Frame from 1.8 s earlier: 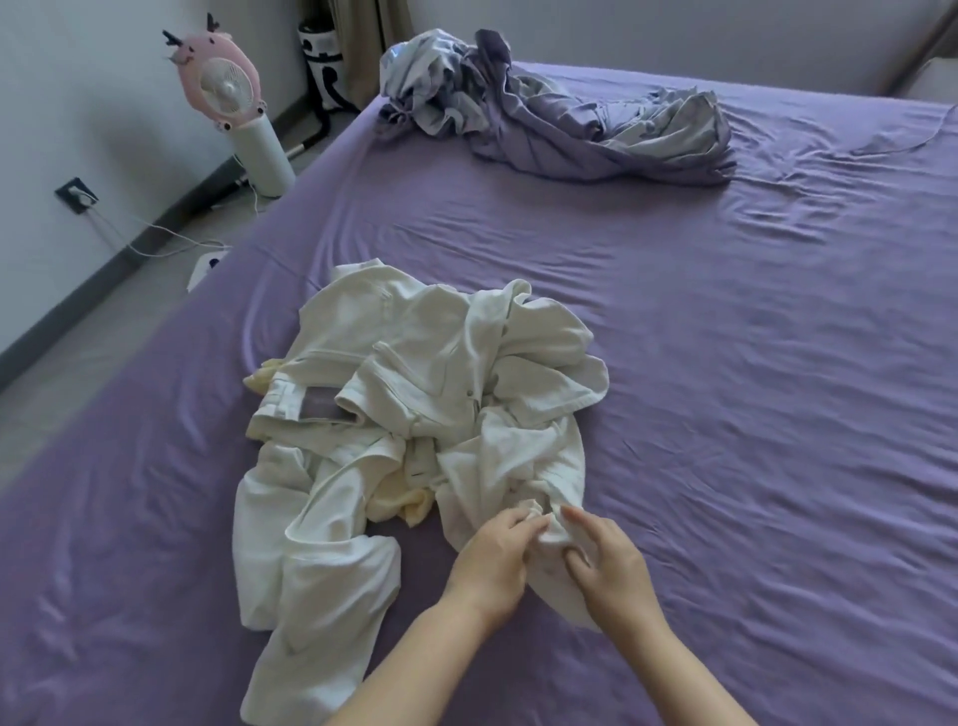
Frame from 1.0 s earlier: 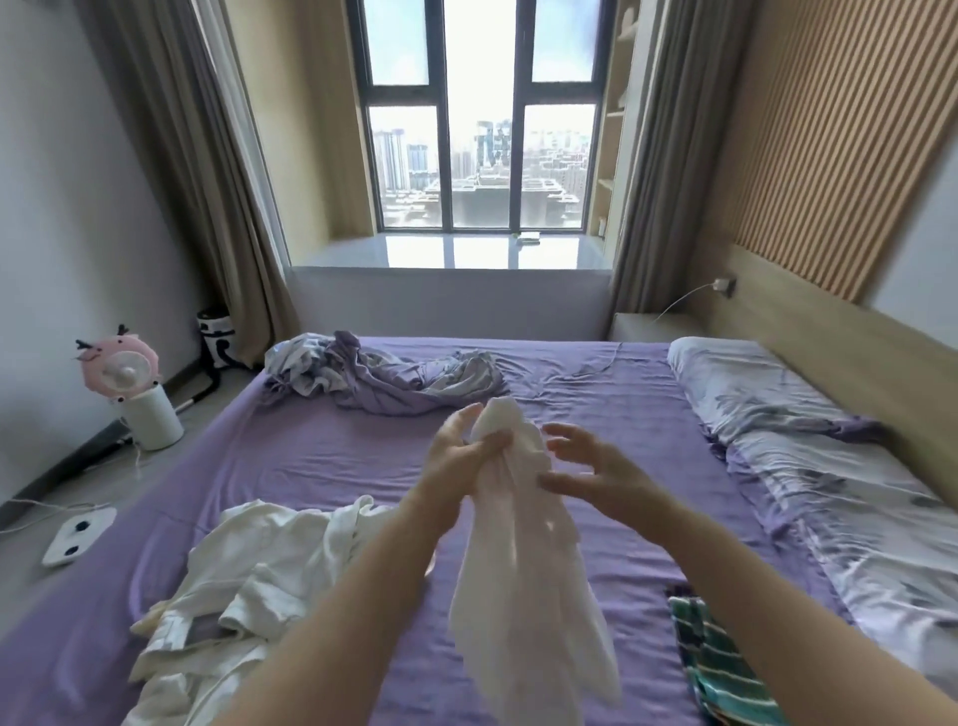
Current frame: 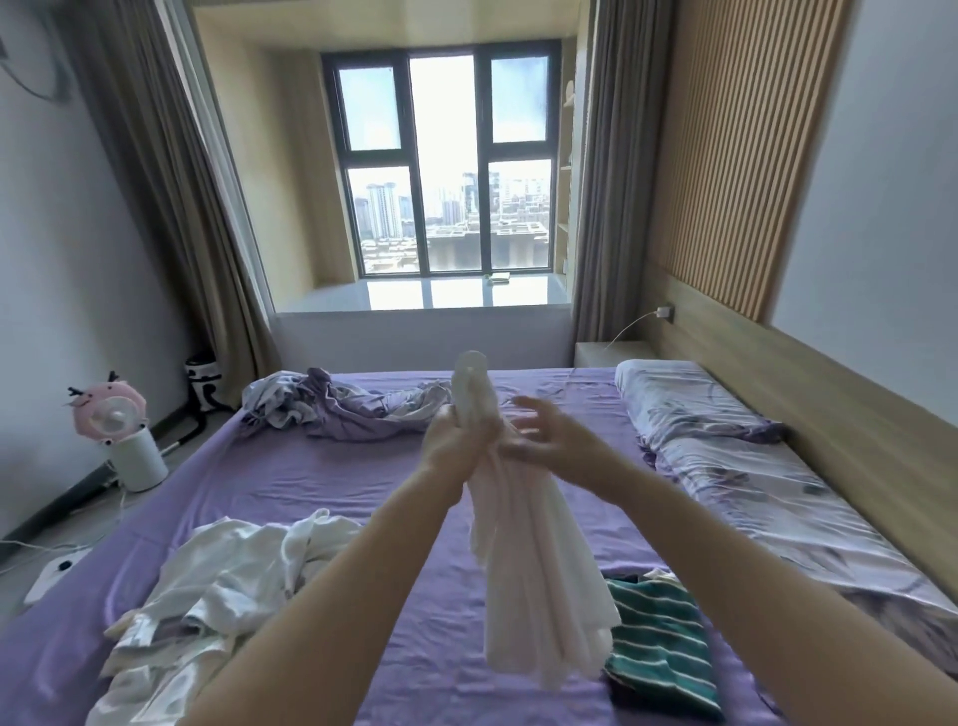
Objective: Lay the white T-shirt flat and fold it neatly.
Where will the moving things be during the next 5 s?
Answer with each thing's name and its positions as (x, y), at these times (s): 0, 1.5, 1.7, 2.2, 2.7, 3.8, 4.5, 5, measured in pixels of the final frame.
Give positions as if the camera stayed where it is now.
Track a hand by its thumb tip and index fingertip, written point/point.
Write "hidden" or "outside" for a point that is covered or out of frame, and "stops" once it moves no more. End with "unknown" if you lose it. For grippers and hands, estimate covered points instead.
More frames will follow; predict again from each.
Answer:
white T-shirt: (531, 546) (404, 519) (403, 522) (437, 532) (437, 529) (470, 554) (429, 543) (442, 575)
left hand: (500, 410)/(485, 416) (414, 435)/(416, 453) (408, 413)/(415, 434) (415, 431)/(414, 409) (457, 412)/(451, 415) (471, 450)/(459, 464) (406, 404)/(405, 423) (456, 484)/(455, 453)
right hand: (499, 447)/(507, 399) (449, 411)/(451, 392) (447, 389)/(446, 389) (458, 417)/(442, 412) (473, 411)/(467, 405) (498, 413)/(497, 407) (460, 470)/(451, 479) (437, 421)/(437, 429)

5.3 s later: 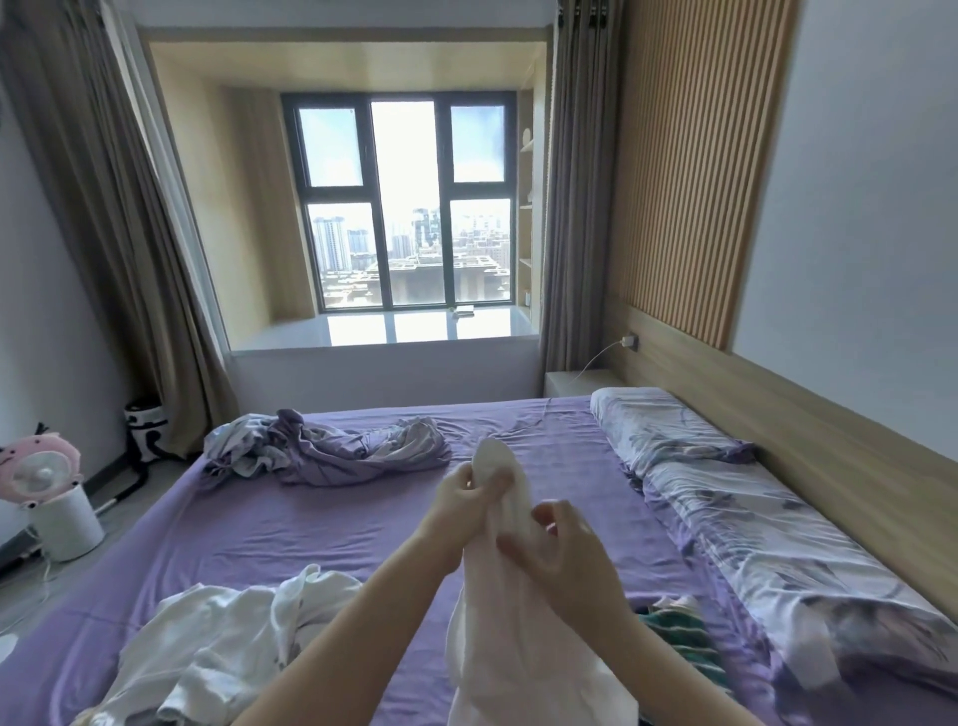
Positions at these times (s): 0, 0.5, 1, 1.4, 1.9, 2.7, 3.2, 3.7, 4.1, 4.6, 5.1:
white T-shirt: (516, 621) (498, 598) (524, 611) (509, 593) (526, 600) (471, 607) (512, 590) (496, 618) (551, 613) (504, 625) (471, 640)
left hand: (511, 470)/(505, 477) (472, 492)/(450, 454) (500, 457)/(475, 475) (480, 472)/(458, 468) (494, 496)/(480, 498) (466, 489)/(441, 493) (459, 505)/(451, 523) (446, 492)/(433, 503) (526, 566)/(506, 540) (505, 478)/(480, 494) (506, 490)/(503, 511)
right hand: (503, 533)/(527, 521) (526, 469)/(521, 489) (507, 507)/(527, 496) (524, 467)/(513, 481) (531, 490)/(543, 508) (555, 472)/(555, 470) (547, 457)/(543, 458) (547, 492)/(549, 505) (540, 470)/(532, 481) (580, 569)/(564, 538) (493, 548)/(498, 551)

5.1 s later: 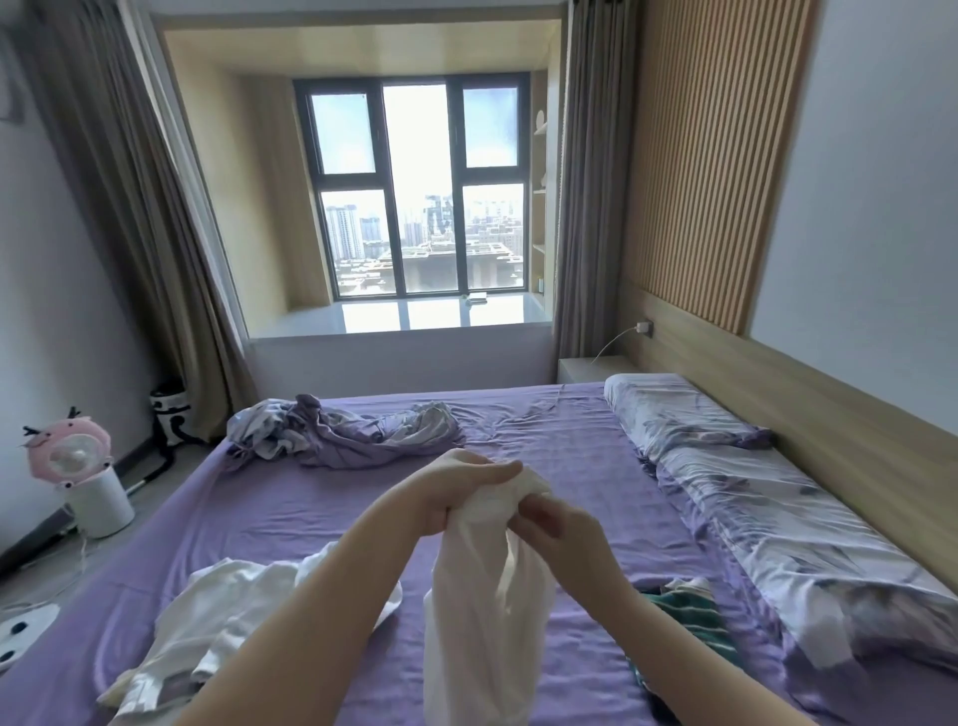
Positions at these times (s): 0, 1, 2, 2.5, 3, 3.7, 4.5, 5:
white T-shirt: (488, 606) (542, 642) (491, 599) (474, 576) (473, 576) (459, 557) (454, 556) (456, 565)
left hand: (522, 466)/(519, 487) (558, 607)/(534, 587) (524, 491)/(508, 468) (467, 487)/(463, 448) (486, 460)/(490, 460) (433, 423)/(420, 448) (420, 421)/(419, 444) (478, 455)/(476, 463)
right hand: (509, 521)/(514, 523) (525, 437)/(517, 449) (508, 552)/(503, 541) (534, 486)/(525, 495) (497, 493)/(505, 459) (538, 471)/(525, 468) (546, 444)/(548, 440) (499, 458)/(492, 444)

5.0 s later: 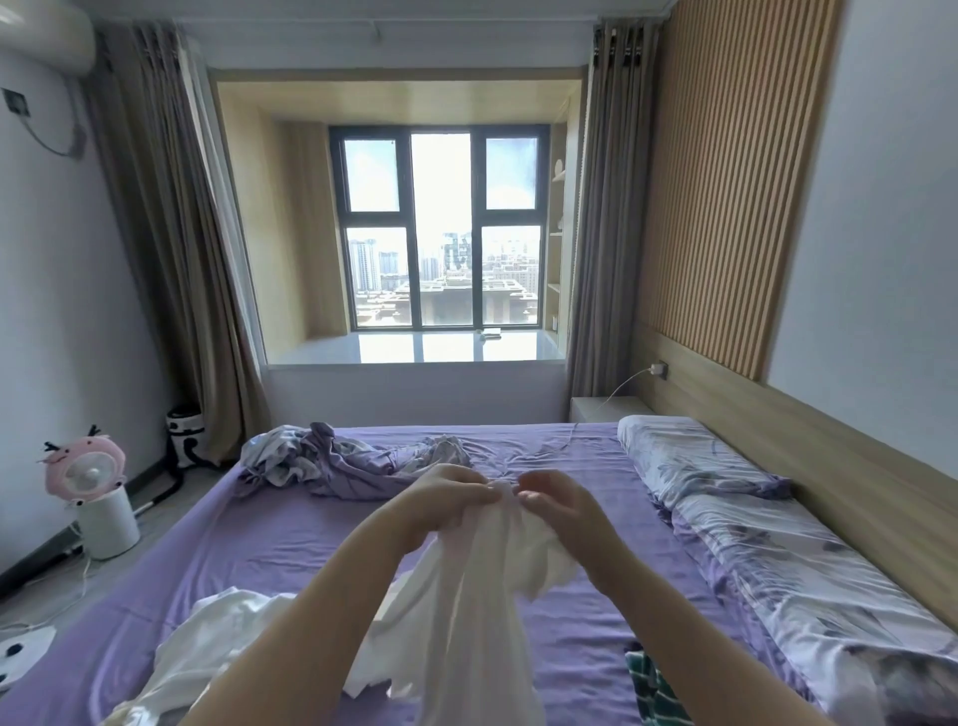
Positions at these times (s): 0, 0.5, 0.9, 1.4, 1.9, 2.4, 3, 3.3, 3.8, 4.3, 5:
white T-shirt: (476, 606) (494, 605) (504, 618) (507, 592) (485, 573) (493, 618) (478, 587) (488, 611) (488, 594) (487, 588) (475, 589)
left hand: (500, 493)/(498, 501) (485, 543)/(461, 536) (512, 479)/(496, 469) (507, 445)/(516, 422) (418, 403)/(410, 412) (523, 526)/(509, 510) (461, 466)/(468, 475) (515, 522)/(493, 510) (535, 493)/(490, 485) (485, 488)/(493, 489) (499, 486)/(489, 491)
right hand: (521, 498)/(515, 483) (520, 492)/(514, 487) (522, 509)/(515, 490) (523, 553)/(547, 513) (568, 500)/(574, 508) (505, 504)/(534, 500) (540, 512)/(564, 521) (523, 482)/(527, 500) (520, 497)/(520, 502) (551, 504)/(537, 498) (550, 479)/(538, 482)

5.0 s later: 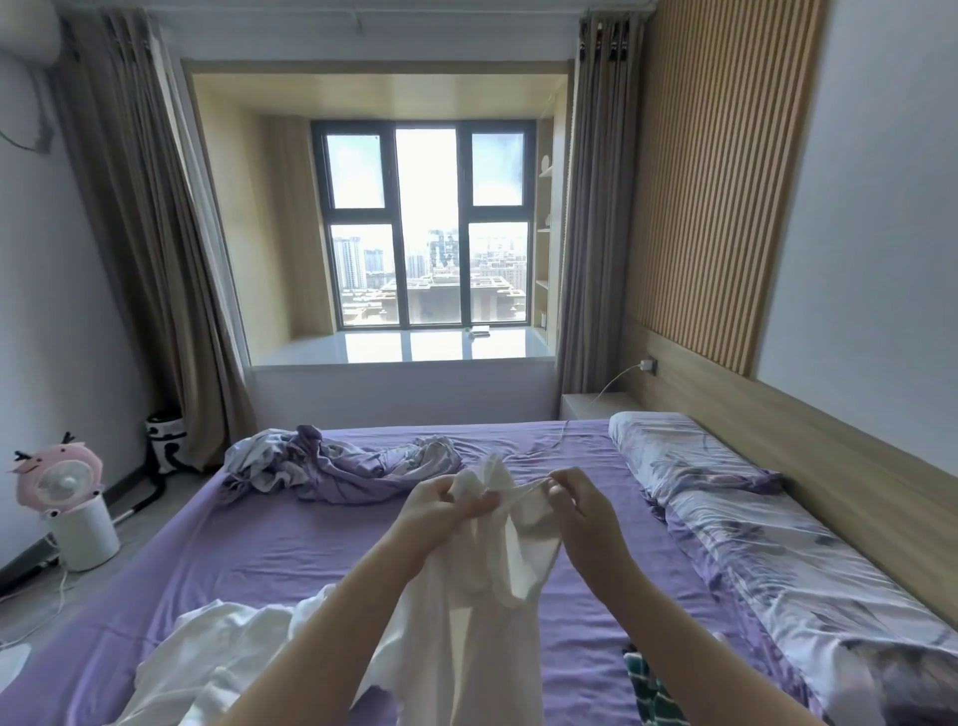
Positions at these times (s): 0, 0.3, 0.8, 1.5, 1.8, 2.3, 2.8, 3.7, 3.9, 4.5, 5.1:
white T-shirt: (476, 606) (493, 610) (502, 648) (531, 662) (555, 672) outside outside outside outside outside outside
left hand: (499, 495)/(488, 501) (507, 521)/(510, 509) (435, 494)/(445, 481) (402, 501)/(418, 484) (408, 526)/(412, 508) (457, 556)/(474, 542) (402, 606)/(392, 604) outside outside (451, 701)/(440, 711) (437, 664)/(438, 661)
right hand: (552, 486)/(540, 490) (512, 495)/(515, 495) (562, 526)/(558, 496) (580, 537)/(575, 523) (595, 545)/(621, 544) (588, 548)/(581, 552) (605, 604)/(605, 612) outside outside (569, 700)/(575, 715) (555, 666)/(567, 681)

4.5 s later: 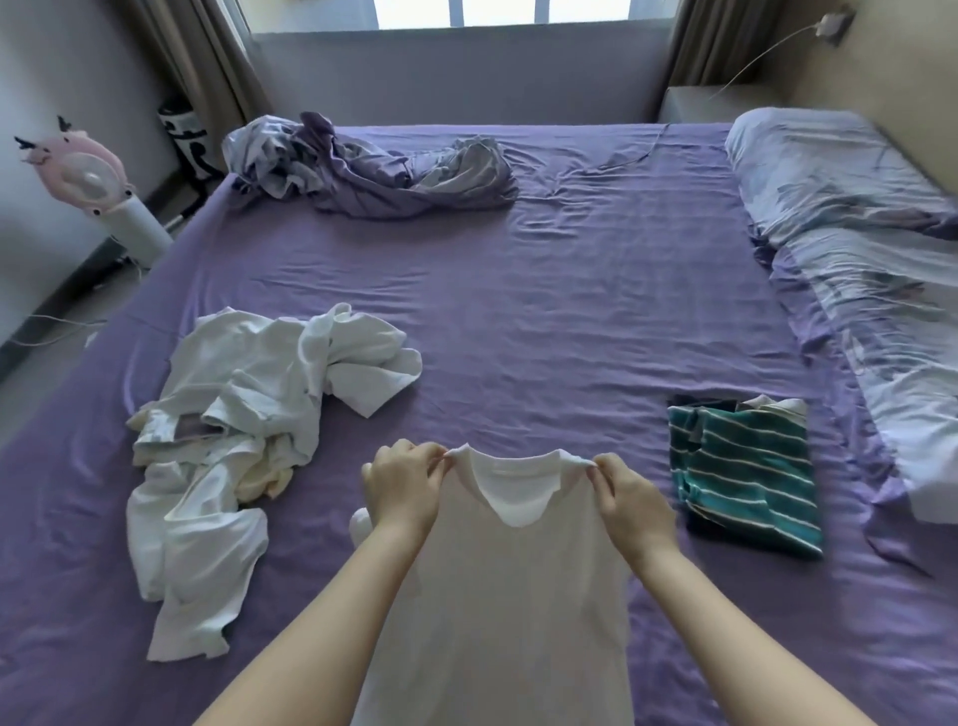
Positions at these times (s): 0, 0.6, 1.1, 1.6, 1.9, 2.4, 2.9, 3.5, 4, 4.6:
white T-shirt: (501, 614) (507, 520) (510, 510) (504, 542) (501, 575) (496, 596) (492, 596) (510, 535) (539, 534) (535, 541)
left hand: (447, 448)/(437, 452) (452, 396)/(455, 393) (500, 466)/(505, 467) (510, 494)/(510, 465) (492, 638)/(491, 604) (451, 646)/(464, 598) (496, 633)/(522, 588) (626, 493)/(641, 480) (638, 473)/(644, 477) (652, 496)/(649, 494)
right hand: (593, 466)/(596, 478) (584, 416)/(596, 429) (536, 472)/(536, 458) (517, 501)/(527, 480) (509, 634)/(517, 592) (522, 666)/(520, 641) (533, 725)/(535, 679) (619, 550)/(633, 528) (627, 529)/(640, 519) (613, 554)/(625, 546)

